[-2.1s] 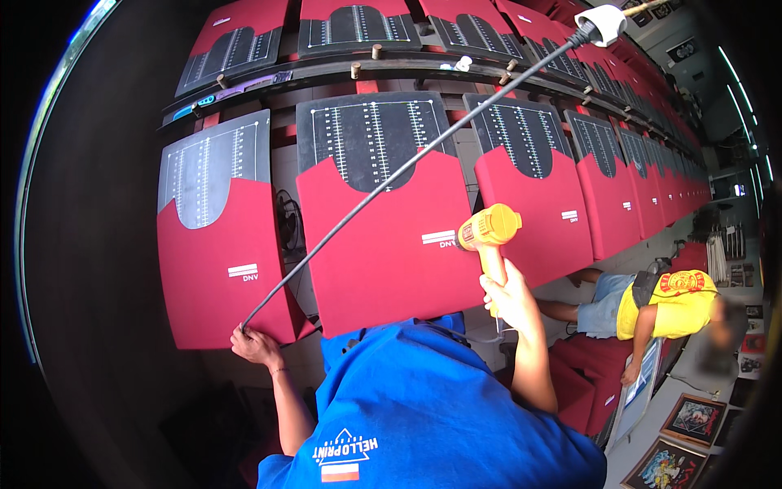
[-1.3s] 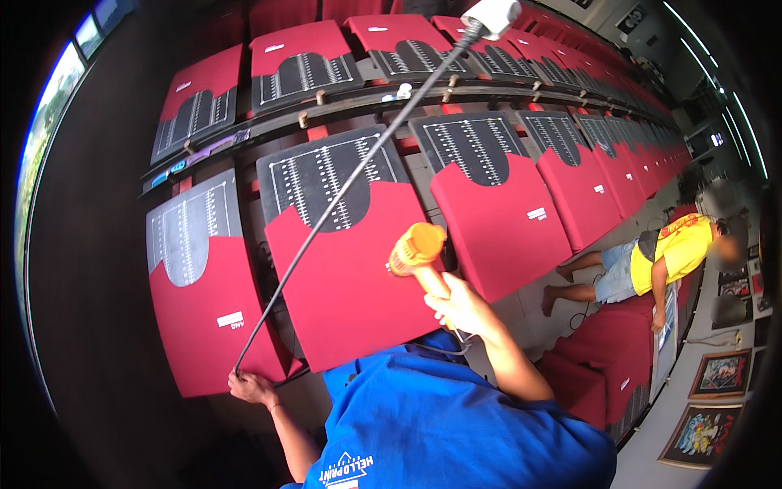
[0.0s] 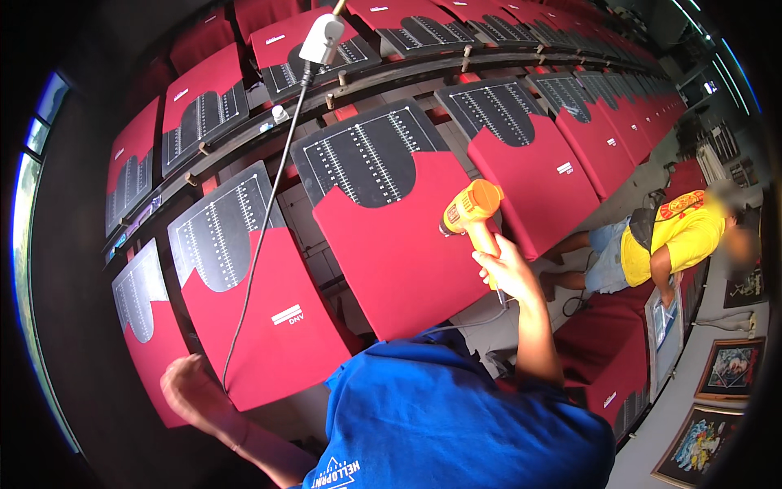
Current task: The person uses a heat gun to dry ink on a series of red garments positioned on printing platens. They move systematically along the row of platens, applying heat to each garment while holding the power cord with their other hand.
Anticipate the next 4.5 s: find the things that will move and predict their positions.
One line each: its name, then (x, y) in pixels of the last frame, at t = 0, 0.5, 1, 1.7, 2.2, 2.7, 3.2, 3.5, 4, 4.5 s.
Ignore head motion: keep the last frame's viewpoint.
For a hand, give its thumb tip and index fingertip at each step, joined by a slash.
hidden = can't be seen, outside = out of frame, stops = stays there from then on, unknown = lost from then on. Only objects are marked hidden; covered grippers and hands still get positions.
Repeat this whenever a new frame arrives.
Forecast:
orange heat gun: (473, 213) (472, 211) (482, 209) (495, 202) (490, 213) (494, 216) (497, 214) (455, 219) (261, 311) (162, 408)
dark power cord with white plug: (260, 244) (260, 244) (260, 244) (260, 244) (260, 244) (260, 244) (260, 244) (211, 334) outside hidden
left hand: (176, 379)/(183, 365) (306, 416)/(279, 380) (293, 440)/(276, 412) (294, 318)/(281, 295) unknown
right hand: (475, 253)/(479, 250) (472, 252)/(477, 249) (480, 251)/(483, 244) (488, 241)/(493, 239) (485, 253)/(489, 247) (490, 256)/(494, 252) (491, 250)/(495, 244) (466, 253)/(462, 241) (298, 343)/(297, 341) (190, 428)/(194, 420)

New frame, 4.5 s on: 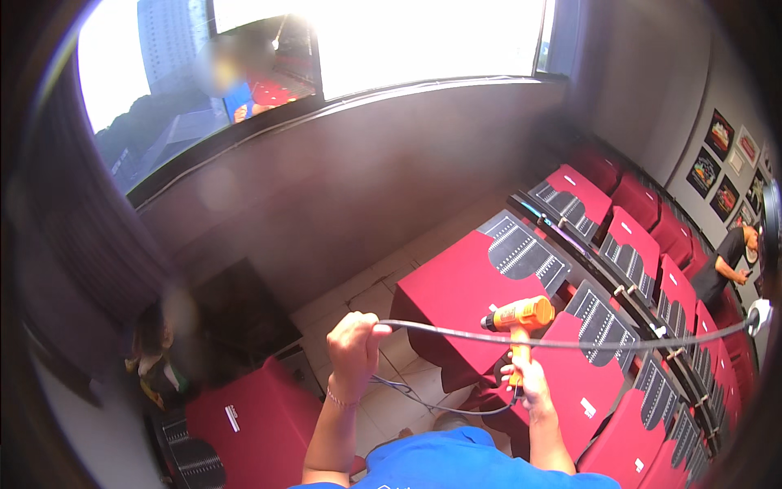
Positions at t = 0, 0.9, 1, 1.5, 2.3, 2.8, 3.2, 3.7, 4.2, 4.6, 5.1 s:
orange heat gun: (520, 319) (519, 278) (521, 279) (522, 280) (524, 287) (530, 291) (533, 293) (537, 299) (535, 296) (535, 299) (529, 301)
dark power cord with white plug: (489, 339) (494, 230) (499, 235) (517, 236) (526, 248) (524, 250) (533, 267) (536, 287) (537, 281) (532, 288) (538, 282)
left hand: (386, 322)/(376, 327) (391, 198)/(388, 203) (407, 203)/(404, 207) (446, 214)/(440, 218) (469, 229)/(463, 230) (470, 233)/(465, 233) (469, 249)/(463, 250) (457, 263)/(470, 255) stops
right hand: (518, 357)/(511, 356) (515, 301)/(510, 314) (513, 301)/(508, 314) (506, 302)/(503, 312) (504, 301)/(497, 313) (508, 304)/(500, 315) (511, 307)/(504, 317) (512, 311)/(502, 320) (512, 310)/(505, 319) (511, 311)/(502, 321) (507, 314)/(499, 323)

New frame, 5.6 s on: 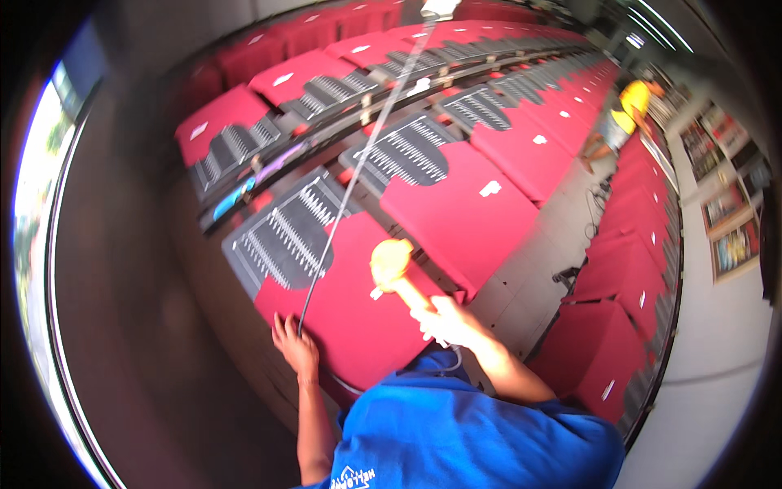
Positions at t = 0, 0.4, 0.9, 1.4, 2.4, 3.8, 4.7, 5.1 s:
orange heat gun: (392, 268) (366, 280) (593, 370) outside outside outside outside outside
dark power cord with white plug: (345, 202) (326, 178) (426, 217) (552, 269) (586, 287) (596, 278) (595, 276) (589, 279)
left hand: (301, 332)/(291, 316) (292, 332)/(287, 320) (402, 343)/(401, 333) (543, 329)/(537, 327) (589, 329)/(577, 328) stops
right hand: (414, 313)/(421, 317) (391, 322)/(395, 329) (569, 399)/(564, 399) outside outside outside outside outside

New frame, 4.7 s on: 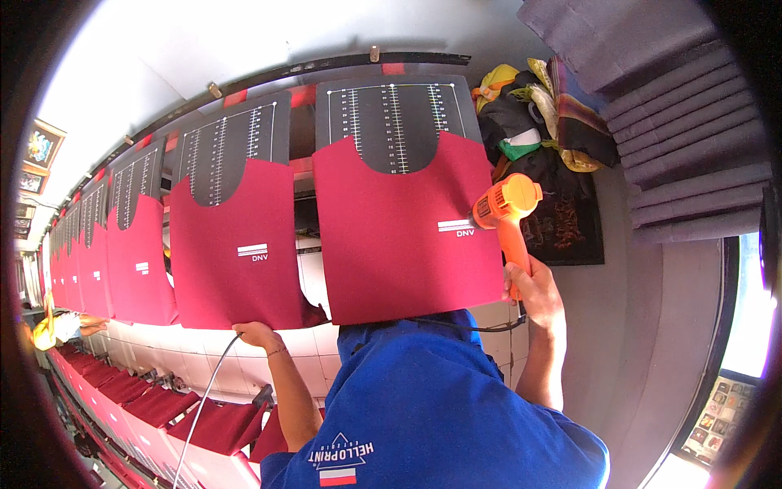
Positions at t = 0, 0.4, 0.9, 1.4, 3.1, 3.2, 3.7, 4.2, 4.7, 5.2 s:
orange heat gun: (506, 207) (507, 207) (505, 218) (497, 221) (209, 234) (209, 233) (211, 236) (223, 235) (235, 237) (245, 233)
dark power cord with white plug: (208, 391) (215, 391) (208, 393) (213, 394) (137, 369) (137, 368) (141, 365) stops
left hand: (232, 326)/(243, 322) (233, 326)/(243, 322) (232, 326)/(243, 322) (233, 326)/(245, 323) (145, 316)/(158, 315) stops
right hand: (511, 264)/(506, 268) (511, 264)/(506, 268) (515, 274)/(508, 277) (507, 279)/(503, 284) (215, 287)/(228, 296) (214, 288)/(226, 296) (214, 293)/(225, 299) (223, 294)/(235, 296) (236, 296)/(246, 300) (244, 293)/(254, 299)

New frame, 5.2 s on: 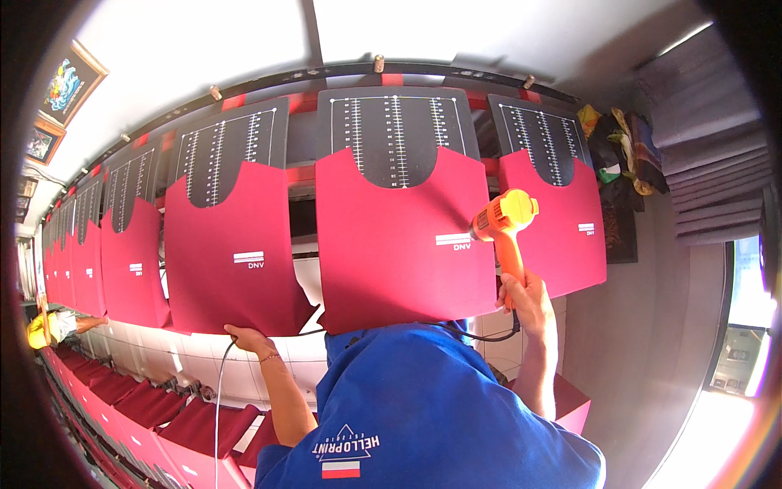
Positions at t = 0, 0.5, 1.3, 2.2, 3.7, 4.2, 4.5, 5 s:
orange heat gun: (503, 220) (503, 230) (495, 232) (264, 241) (217, 247) (228, 248) (233, 246) (240, 247)
dark power cord with white plug: (219, 391) (214, 394) (221, 394) (154, 374) (141, 364) stops
left hand: (225, 326)/(236, 321) (224, 325)/(236, 321) (228, 328)/(239, 324) (156, 331)/(161, 329) (138, 320)/(151, 316) stops
right hand: (506, 276)/(504, 283) (508, 287)/(506, 294) (506, 289)/(500, 291) (270, 304)/(286, 304) (219, 304)/(231, 309) (229, 305)/(241, 311) (234, 305)/(245, 312) (242, 306)/(252, 311)

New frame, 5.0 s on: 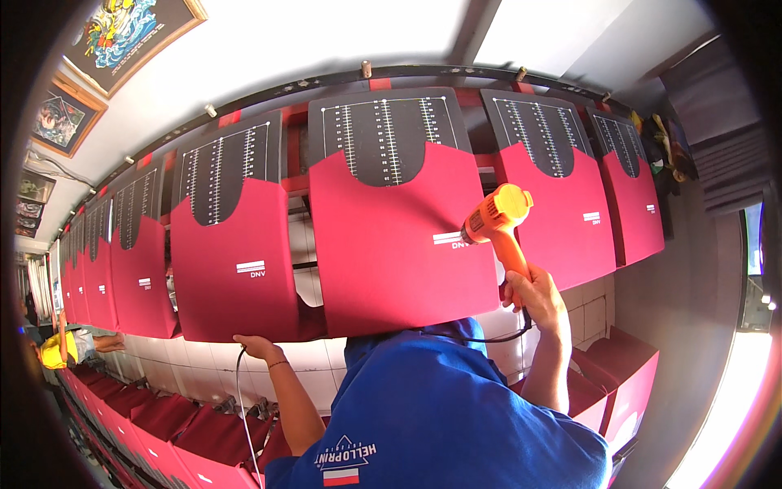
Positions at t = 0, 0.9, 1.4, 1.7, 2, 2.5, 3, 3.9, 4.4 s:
orange heat gun: (497, 218) (493, 231) (490, 225) (362, 234) (221, 251) (214, 251) (215, 256) (234, 253) (239, 261)
dark power cord with white plug: (240, 391) (241, 393) (229, 395) (199, 394) (172, 384) (161, 371) stops
left hand: (233, 335)/(246, 330) (232, 335)/(246, 329) (220, 346)/(236, 341) (190, 349)/(202, 346) (161, 346)/(171, 341) (151, 329)/(163, 324) stops
right hand: (510, 273)/(508, 279) (503, 288)/(500, 293) (488, 280)/(487, 289) (366, 298)/(372, 303) (233, 306)/(244, 313) (220, 306)/(231, 310) (221, 310)/(231, 315) (237, 309)/(248, 315) (244, 319)/(254, 325)

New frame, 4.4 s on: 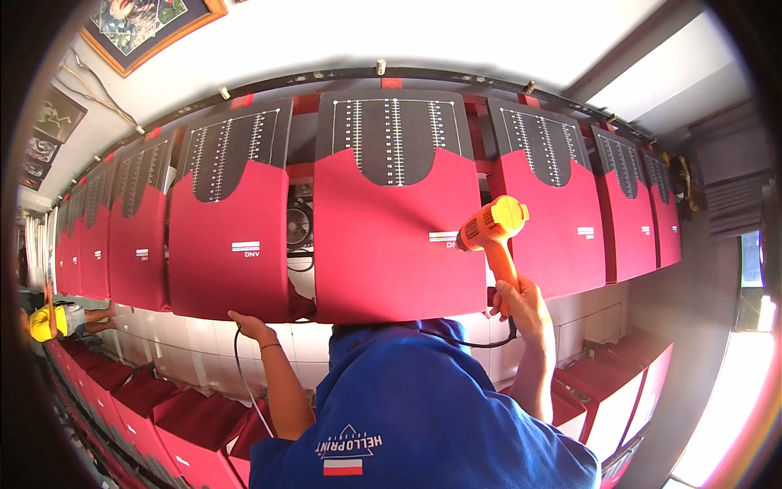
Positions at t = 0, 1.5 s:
orange heat gun: (494, 226) (209, 233)
dark power cord with white plug: (238, 364) (148, 341)
left hand: (229, 312)/(239, 307) (139, 300)/(152, 301)
right hand: (498, 282)/(498, 290) (209, 284)/(219, 291)

